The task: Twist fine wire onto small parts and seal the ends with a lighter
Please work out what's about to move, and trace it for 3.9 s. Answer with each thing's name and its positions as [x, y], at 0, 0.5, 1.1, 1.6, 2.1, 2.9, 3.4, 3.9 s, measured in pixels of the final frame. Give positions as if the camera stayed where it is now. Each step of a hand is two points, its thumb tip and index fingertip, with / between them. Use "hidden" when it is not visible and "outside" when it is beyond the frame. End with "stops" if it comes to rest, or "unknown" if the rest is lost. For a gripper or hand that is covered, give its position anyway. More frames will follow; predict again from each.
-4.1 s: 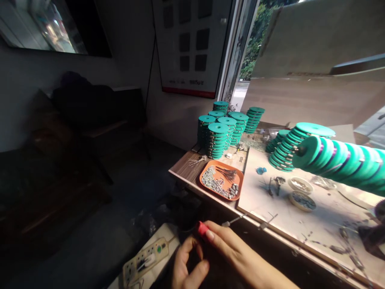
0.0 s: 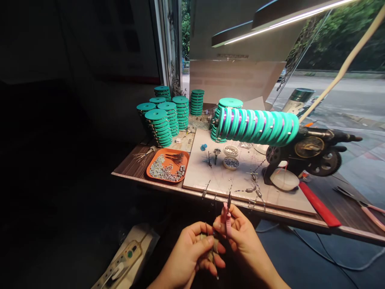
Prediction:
pink-handled scissors: [228, 215] [235, 215] [236, 214] [234, 216] [230, 219] [223, 228] [228, 231] [224, 249]
fine wire rig with beads and sinker: [213, 243] [214, 235] [216, 235] [214, 235] [210, 233] [211, 236] [206, 232] [206, 230]
left hand: [220, 234]/[215, 237] [216, 235]/[214, 233] [220, 238]/[222, 242] [219, 235]/[217, 242] [213, 232]/[211, 239] [213, 235]/[213, 244] [210, 230]/[210, 241] [207, 231]/[206, 242]
right hand: [217, 222]/[223, 216] [219, 221]/[226, 216] [219, 221]/[227, 216] [218, 224]/[225, 219] [215, 225]/[221, 220] [213, 232]/[221, 229] [222, 239]/[225, 229] [223, 260]/[232, 263]

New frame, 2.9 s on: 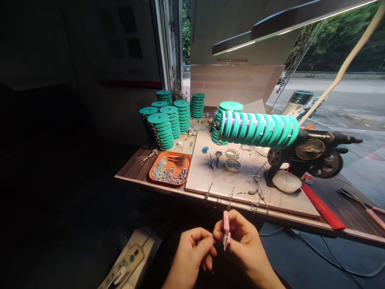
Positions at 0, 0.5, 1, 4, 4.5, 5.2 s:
pink-handled scissors: [226, 230] [231, 233] [228, 252] [344, 209] stops
fine wire rig with beads and sinker: [215, 238] [210, 235] [209, 232] hidden hidden [212, 220]
left hand: [217, 237]/[217, 247] [213, 232]/[213, 243] [211, 233]/[209, 245] [193, 177]/[203, 173] [205, 188]/[210, 185] [219, 229]/[222, 244]
right hand: [216, 234]/[224, 232] [226, 241]/[229, 232] [227, 263]/[236, 266] unknown

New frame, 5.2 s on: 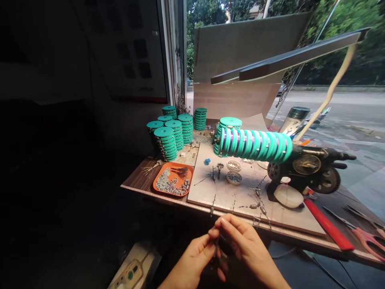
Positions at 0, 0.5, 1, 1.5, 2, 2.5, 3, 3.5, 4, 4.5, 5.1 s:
fine wire rig with beads and sinker: [215, 231] [217, 235] [215, 237] [215, 238] [216, 243] [217, 239] [215, 232] [211, 222] [209, 219] [206, 256] [200, 266]
left hand: [222, 240]/[226, 257] [212, 244]/[214, 264] [209, 250]/[211, 271] [206, 255]/[209, 277] [209, 266]/[211, 273] [207, 283]/[211, 272] [200, 272]/[209, 254] [221, 227]/[231, 236] [218, 222]/[223, 239] [207, 247]/[210, 261] [198, 256]/[203, 269]
right hand: [225, 219]/[219, 222] [227, 187]/[226, 194] [225, 186]/[224, 191] [224, 186]/[224, 190] [226, 185]/[226, 190] [226, 184]/[226, 189] [220, 190]/[218, 197] [214, 208]/[210, 219] [209, 202]/[206, 211] [207, 194]/[206, 200] [207, 192]/[206, 198]

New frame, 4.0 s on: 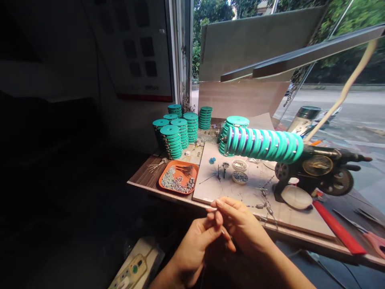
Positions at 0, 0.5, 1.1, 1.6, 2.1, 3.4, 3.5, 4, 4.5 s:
fine wire rig with beads and sinker: [215, 217] [212, 253] [206, 263] [202, 255] [203, 256] [202, 255] [202, 254] [205, 230] [209, 218]
left hand: [224, 220]/[229, 237] [212, 244]/[215, 258] [204, 252]/[208, 265] [204, 254]/[209, 271] [204, 258]/[208, 277] [198, 265]/[204, 282] [197, 267]/[204, 283] [193, 246]/[197, 232] [224, 228]/[224, 233]
right hand: [216, 200]/[212, 209] [213, 192]/[212, 198] [212, 190]/[211, 196] [213, 190]/[211, 196] [214, 190]/[212, 195] [214, 189]/[212, 195] [214, 189]/[212, 195] [212, 192]/[210, 199] [215, 196]/[211, 203]

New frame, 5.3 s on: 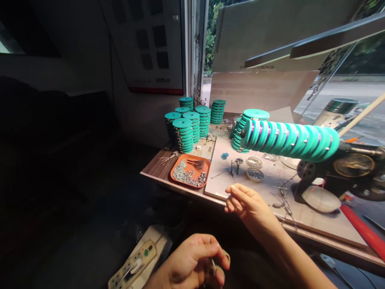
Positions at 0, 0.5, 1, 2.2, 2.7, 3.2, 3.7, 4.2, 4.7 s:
fine wire rig with beads and sinker: [214, 262] [212, 254] [222, 244] [220, 212] [247, 210] [283, 206] [247, 205] [269, 200] [238, 228]
tiny blue ring part: hidden hidden hidden hidden hidden hidden [225, 206] [230, 218] [236, 230]
left hand: [223, 246]/[221, 258] [219, 245]/[222, 256] [220, 247]/[223, 240] unknown
right hand: [231, 186]/[227, 193] [231, 184]/[228, 190] [235, 190]/[231, 197] [183, 252]/[191, 252] unknown

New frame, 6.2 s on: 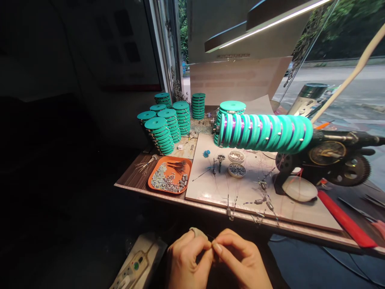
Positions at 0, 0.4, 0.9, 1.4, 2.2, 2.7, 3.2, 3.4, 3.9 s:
left hand: [209, 245]/[213, 261] [210, 247]/[215, 247] [207, 246]/[210, 253] [206, 246]/[208, 252] [204, 247]/[210, 257] [210, 243]/[210, 242] stops

